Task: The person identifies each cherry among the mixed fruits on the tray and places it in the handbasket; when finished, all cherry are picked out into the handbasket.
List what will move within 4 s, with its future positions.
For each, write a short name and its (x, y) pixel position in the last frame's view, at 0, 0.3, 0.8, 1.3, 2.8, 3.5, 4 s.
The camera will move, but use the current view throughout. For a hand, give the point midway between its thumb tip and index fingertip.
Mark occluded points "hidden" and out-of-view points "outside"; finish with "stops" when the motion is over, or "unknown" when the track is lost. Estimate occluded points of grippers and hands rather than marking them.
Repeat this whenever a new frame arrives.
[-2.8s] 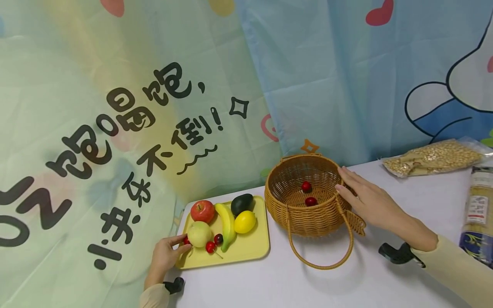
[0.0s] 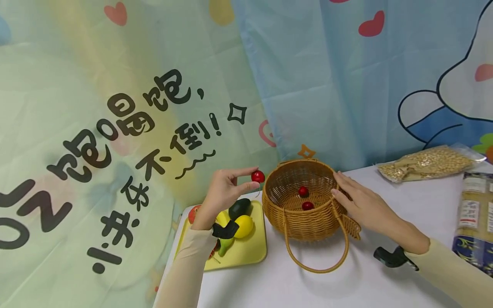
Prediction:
red cherry: (258, 176) (276, 170) (298, 164) (309, 173) (316, 196) stops
left hand: (265, 176) (284, 169) (305, 163) (315, 173) (319, 186) (310, 167) (283, 168)

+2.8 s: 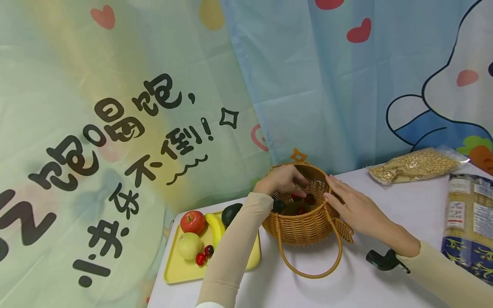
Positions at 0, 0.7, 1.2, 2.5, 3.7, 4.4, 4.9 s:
bright red cherry with stem: (201, 259) (201, 259) (201, 259) (201, 259) (199, 263) (195, 269) (196, 268)
left hand: (312, 190) (303, 171) (276, 172) (211, 238) (212, 258) (210, 262) (210, 262)

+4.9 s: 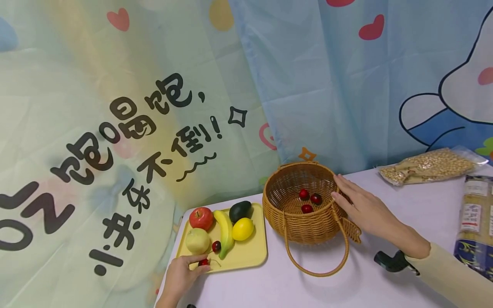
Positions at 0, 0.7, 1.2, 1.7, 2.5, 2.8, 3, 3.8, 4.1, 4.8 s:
bright red cherry with stem: (203, 263) (212, 250) (234, 219) (264, 188) (299, 170) (300, 168) (302, 169) (310, 186) (310, 191) (319, 206)
left hand: (218, 258) (224, 247) (245, 217) (276, 187) (309, 170) (310, 168) (313, 171) (319, 187) (319, 192) (320, 192)

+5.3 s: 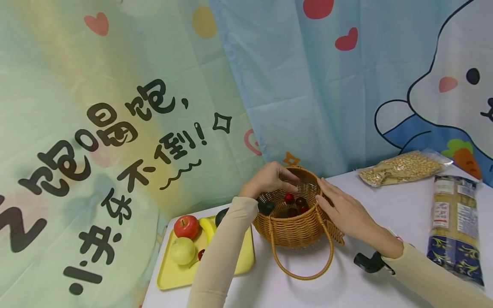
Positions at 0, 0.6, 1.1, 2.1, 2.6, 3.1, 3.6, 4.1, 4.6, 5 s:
left hand: (303, 185) (281, 173) (256, 182) (215, 233) (208, 247) (210, 253) stops

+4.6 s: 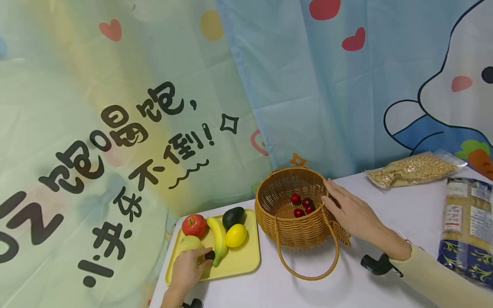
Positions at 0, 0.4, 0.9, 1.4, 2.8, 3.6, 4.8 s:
dark red cherry: (210, 255) (210, 257) (209, 257) (206, 252) (271, 190) (282, 181) (299, 190)
left hand: (220, 252) (219, 253) (220, 254) (216, 249) (279, 189) (290, 181) (305, 189)

